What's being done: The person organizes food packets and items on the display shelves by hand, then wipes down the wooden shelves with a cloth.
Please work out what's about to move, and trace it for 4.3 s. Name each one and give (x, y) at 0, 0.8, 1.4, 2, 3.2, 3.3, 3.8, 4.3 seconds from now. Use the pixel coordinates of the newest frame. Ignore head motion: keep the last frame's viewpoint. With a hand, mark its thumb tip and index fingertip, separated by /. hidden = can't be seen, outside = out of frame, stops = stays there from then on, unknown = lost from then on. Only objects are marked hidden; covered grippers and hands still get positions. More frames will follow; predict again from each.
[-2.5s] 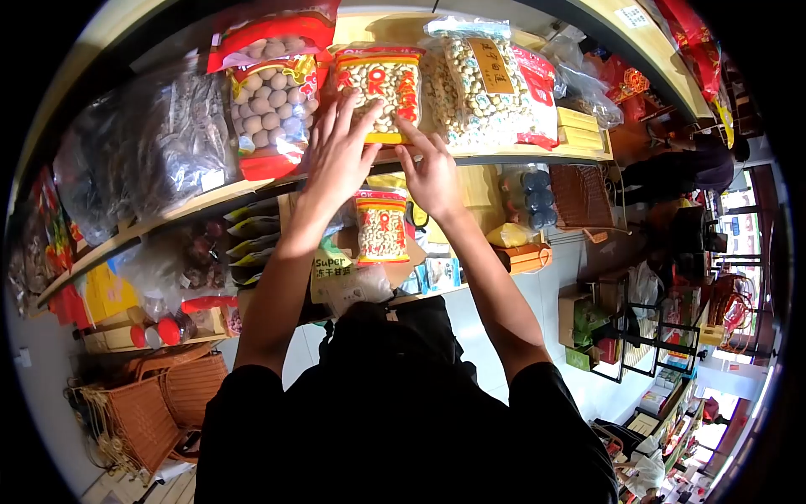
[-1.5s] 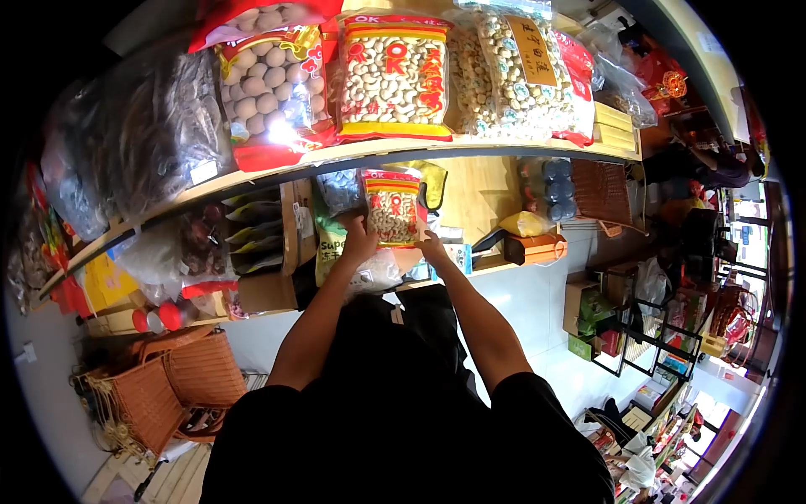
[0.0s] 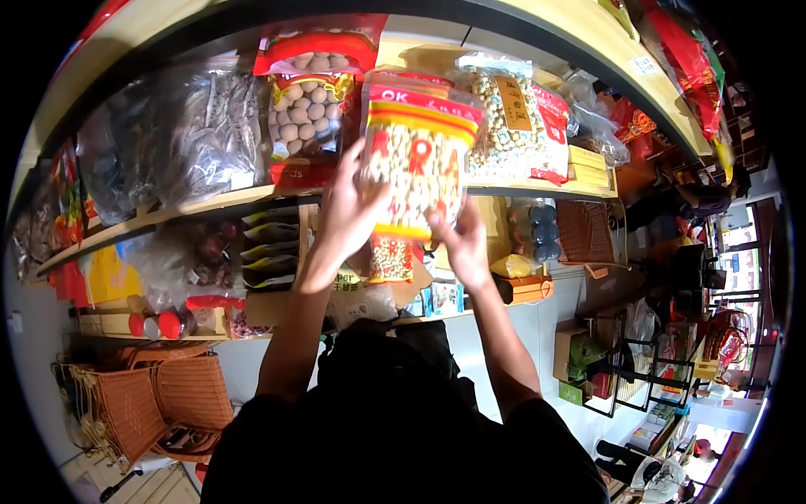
red and yellow cashew packet: (417, 164) (407, 113) (411, 106) (411, 117) stops
left hand: (396, 186)/(371, 146) (417, 135)/(384, 90) (415, 133)/(388, 89) (389, 171)/(374, 126) (360, 157)/(354, 151) (362, 152)/(357, 146) (349, 226)/(351, 217) (370, 277)/(363, 266)
right hand: (429, 214)/(440, 193) (431, 144)/(447, 115) (422, 164)/(448, 135) (439, 199)/(454, 157) (423, 198)/(441, 173) (429, 184)/(445, 166) (438, 255)/(433, 243) (410, 293)/(412, 283)

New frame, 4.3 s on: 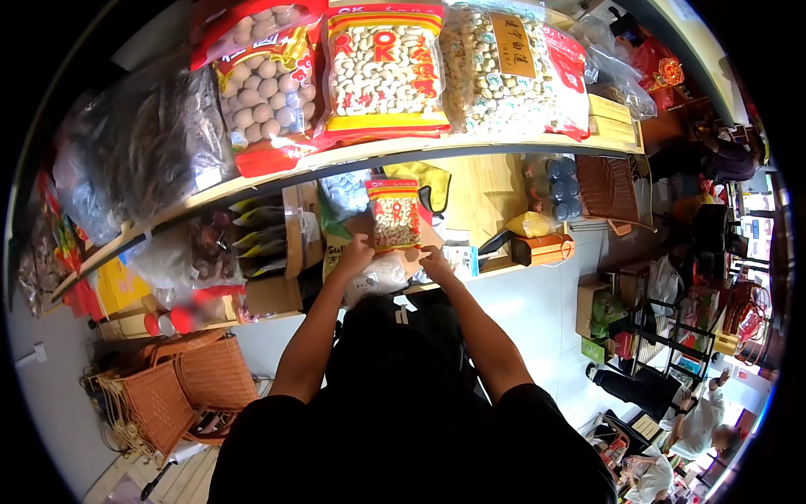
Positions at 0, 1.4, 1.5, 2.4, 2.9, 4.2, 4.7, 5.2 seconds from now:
red and yellow cashew packet: (395, 215) (400, 244) (399, 251) (417, 61) (383, 47) (379, 53) stops
yellow and grey cleaning cloth: (422, 180) (422, 180) (422, 180) (422, 180) (422, 180) (422, 180) (425, 181) (567, 211)
left hand: (372, 249)/(366, 236) (387, 272)/(387, 259) (389, 284)/(389, 267) (384, 87)/(363, 78) (351, 70)/(324, 57) unknown
right hand: (419, 259)/(422, 248) (423, 278)/(430, 275) (424, 290)/(430, 284) (458, 117)/(461, 108) (419, 86)/(452, 45) (443, 244)/(445, 235) (431, 206)/(437, 193) (575, 216)/(573, 214)

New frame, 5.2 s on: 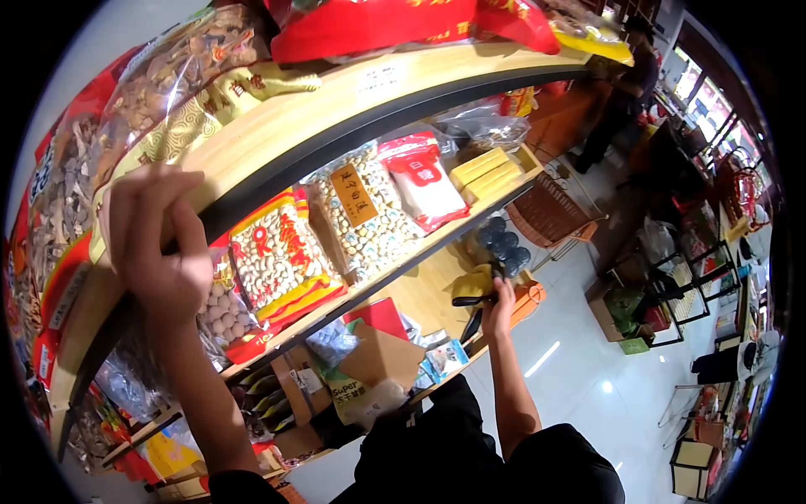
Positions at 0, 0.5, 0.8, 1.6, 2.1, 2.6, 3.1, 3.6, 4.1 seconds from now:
yellow and grey cleaning cloth: (475, 286) (533, 223) (542, 192) (523, 215) (581, 89) (567, 96) stops
left hand: (175, 199)/(189, 176) (189, 140)/(200, 128) (195, 112)/(197, 112) (182, 125)/(186, 130) (194, 113)/(199, 122) (182, 129)/(189, 131) (186, 123)/(194, 125) (192, 126)/(201, 126) (200, 126)/(208, 124)
right hand: (497, 279)/(495, 278) (530, 225)/(532, 232) (532, 191)/(534, 198) (521, 211)/(523, 206) (571, 87)/(579, 66) (575, 82)/(569, 68) (582, 66)/(576, 64) stops

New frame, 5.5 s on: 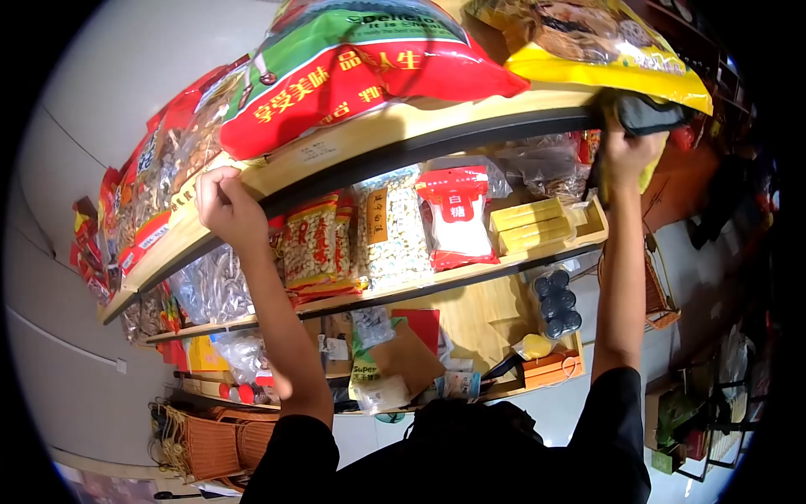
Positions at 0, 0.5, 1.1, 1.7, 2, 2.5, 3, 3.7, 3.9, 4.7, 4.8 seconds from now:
yellow and grey cleaning cloth: (645, 132) (572, 132) (552, 138) (553, 139) (555, 144) (554, 141) (547, 148) (339, 219) (261, 223) (184, 260) (187, 260)
left hand: (224, 176)/(234, 173) (226, 172)/(236, 172) (226, 179)/(233, 174) (232, 183)/(226, 173) (231, 195)/(229, 184) (240, 203)/(228, 181) (239, 196)/(230, 182) (232, 209)/(221, 197) (200, 241)/(194, 235) (149, 266)/(143, 259) (149, 266)/(142, 260)
right hand: (609, 105)/(619, 96) (528, 108)/(539, 89) (501, 119)/(520, 102) (517, 121)/(524, 100) (516, 125)/(523, 106) (522, 131)/(521, 112) (528, 128)/(519, 109) (331, 218)/(317, 208) (266, 227)/(241, 210) (178, 245)/(159, 233) (180, 243)/(160, 232)

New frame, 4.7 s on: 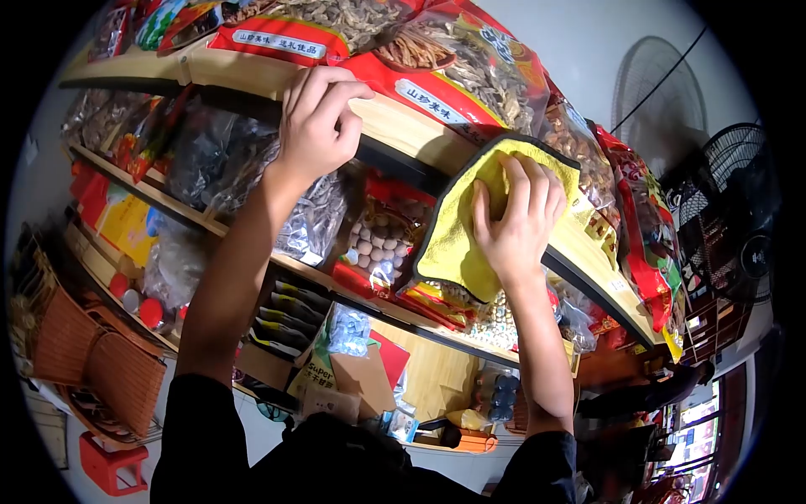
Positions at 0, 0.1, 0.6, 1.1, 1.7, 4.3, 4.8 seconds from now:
yellow and grey cleaning cloth: (491, 214) (490, 217) (498, 238) (544, 266) (545, 263) hidden hidden
left hand: (344, 104)/(366, 92) (343, 103)/(365, 90) (310, 112)/(338, 83) (330, 82)/(342, 57) (345, 64)/(336, 61) unknown
right hand: (484, 182)/(508, 156) (482, 181)/(506, 155) (521, 212)/(526, 196) (583, 239)/(588, 224) (582, 231)/(584, 227) unknown

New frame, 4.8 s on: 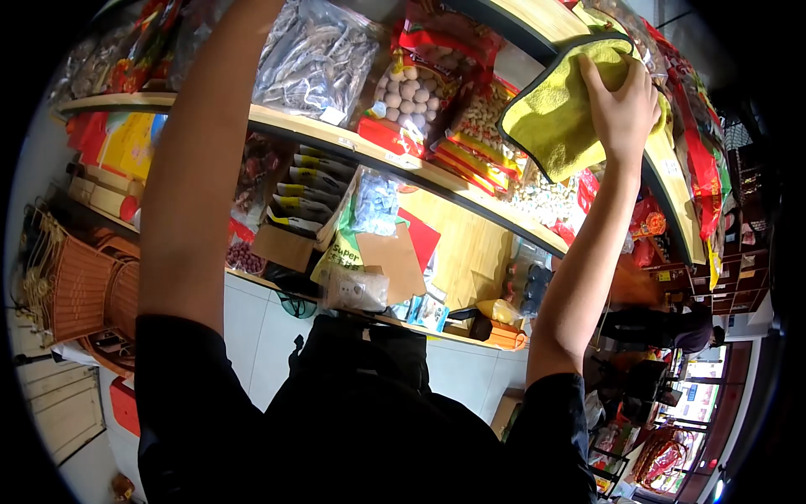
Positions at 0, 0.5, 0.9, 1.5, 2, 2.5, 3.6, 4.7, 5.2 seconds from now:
yellow and grey cleaning cloth: hidden hidden (584, 96) (601, 103) (602, 102) (598, 95) (605, 121) (668, 264) (671, 270)

